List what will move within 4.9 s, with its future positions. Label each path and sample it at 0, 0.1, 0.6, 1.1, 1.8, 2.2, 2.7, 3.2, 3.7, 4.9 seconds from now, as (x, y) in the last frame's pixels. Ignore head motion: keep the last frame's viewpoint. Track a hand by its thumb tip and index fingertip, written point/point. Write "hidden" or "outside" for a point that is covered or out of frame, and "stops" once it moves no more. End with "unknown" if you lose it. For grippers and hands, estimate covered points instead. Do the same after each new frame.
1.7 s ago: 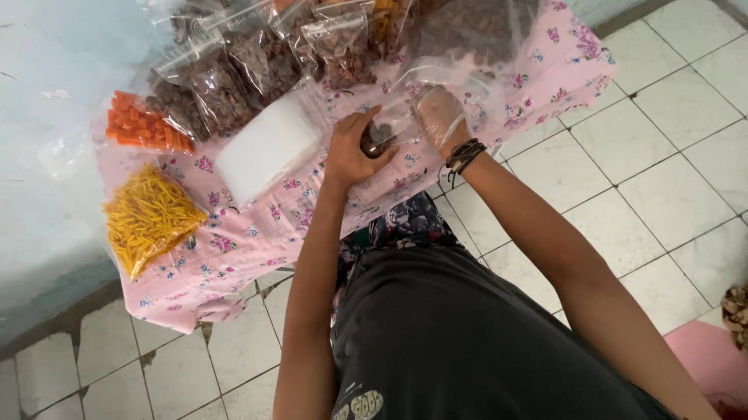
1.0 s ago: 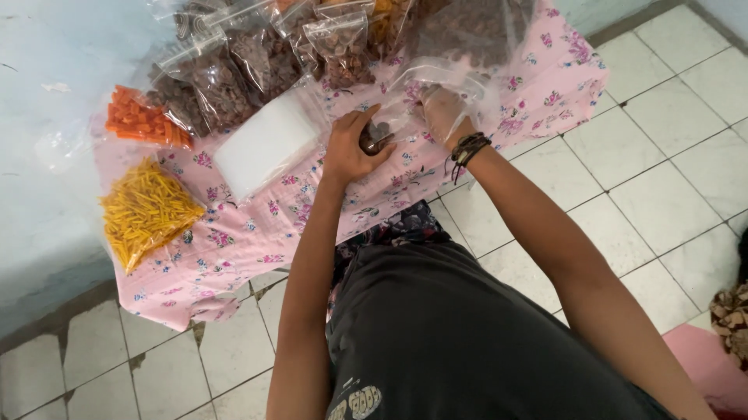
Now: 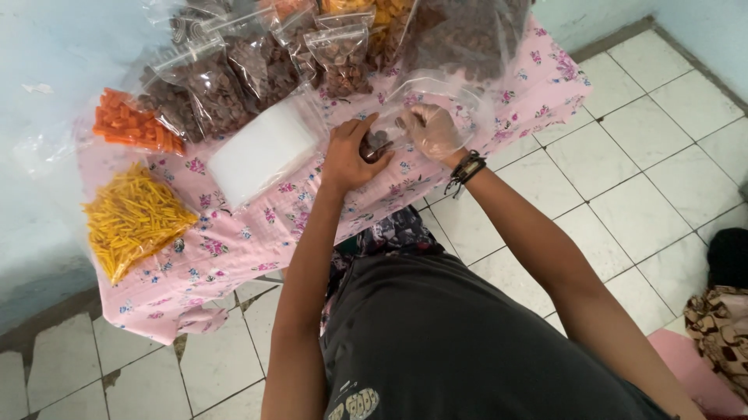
right hand: (402, 114)/(401, 127) (396, 119)/(395, 124) (398, 116)/(397, 115) (407, 104)/(405, 108) (425, 111)/(420, 103) (416, 120)/(407, 101) (402, 117)/(410, 104) (382, 102)/(396, 101) (400, 110)/(411, 117) (399, 113)/(412, 121)

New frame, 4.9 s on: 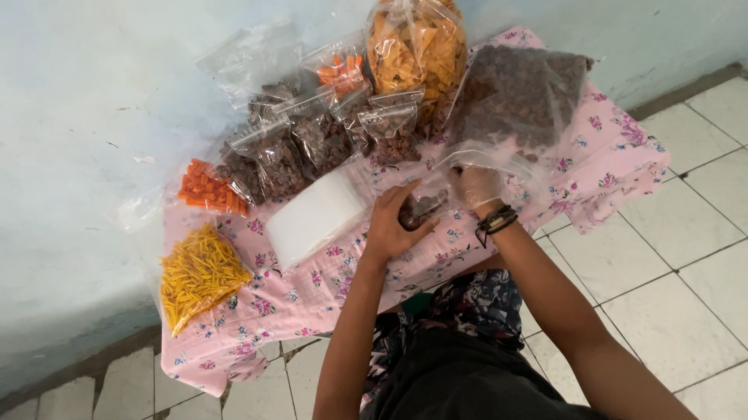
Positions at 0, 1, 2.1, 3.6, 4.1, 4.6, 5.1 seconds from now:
left hand: (436, 225)/(420, 180) (441, 241)/(430, 189) (432, 229)/(423, 184) stops
right hand: (446, 176)/(461, 182) (451, 172)/(461, 179) (449, 179)/(456, 184) (460, 175)/(460, 178) (455, 178)/(472, 191) (451, 177)/(453, 183) (444, 181)/(446, 181)

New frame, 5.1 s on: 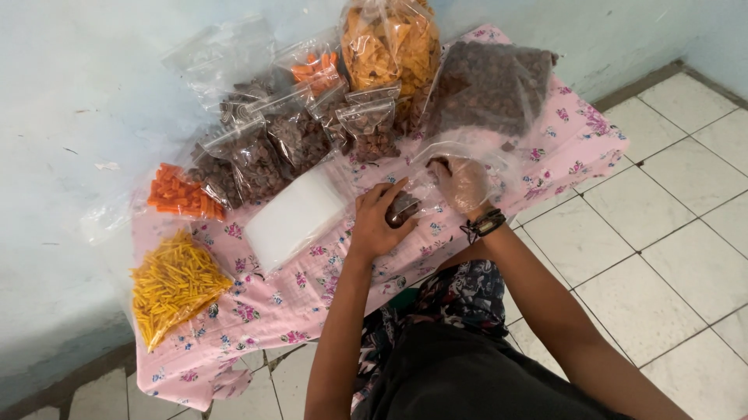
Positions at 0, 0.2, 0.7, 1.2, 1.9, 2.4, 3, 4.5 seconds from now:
right hand: (424, 174)/(426, 174) (429, 166)/(434, 172) (425, 170)/(432, 167) (438, 170)/(436, 163) (423, 174)/(427, 166) (426, 180)/(427, 179) (424, 178)/(429, 166) (435, 184)/(436, 171)

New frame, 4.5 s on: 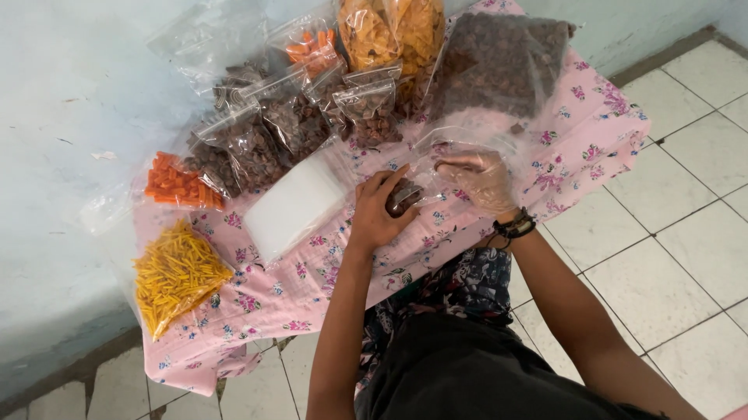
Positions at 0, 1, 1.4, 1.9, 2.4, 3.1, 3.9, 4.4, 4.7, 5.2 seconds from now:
right hand: (439, 172)/(440, 158) (441, 172)/(440, 159) (440, 179)/(439, 158) (442, 174)/(442, 159) (442, 163)/(450, 148) (444, 177)/(440, 162) (425, 158)/(431, 152) (433, 145)/(443, 150) (432, 169)/(439, 152) (443, 159)/(440, 152)

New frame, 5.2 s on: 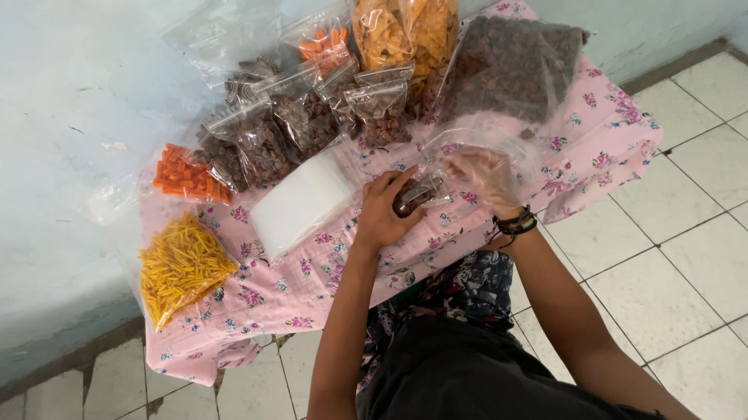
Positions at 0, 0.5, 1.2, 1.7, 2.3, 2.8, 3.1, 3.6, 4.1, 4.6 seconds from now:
right hand: (450, 160)/(448, 154) (434, 173)/(430, 153) (432, 165)/(432, 158) (433, 164)/(433, 152) (443, 159)/(439, 155) (437, 165)/(437, 155) (435, 177)/(433, 166) (435, 173)/(438, 155) (449, 170)/(436, 167) (446, 172)/(432, 173)

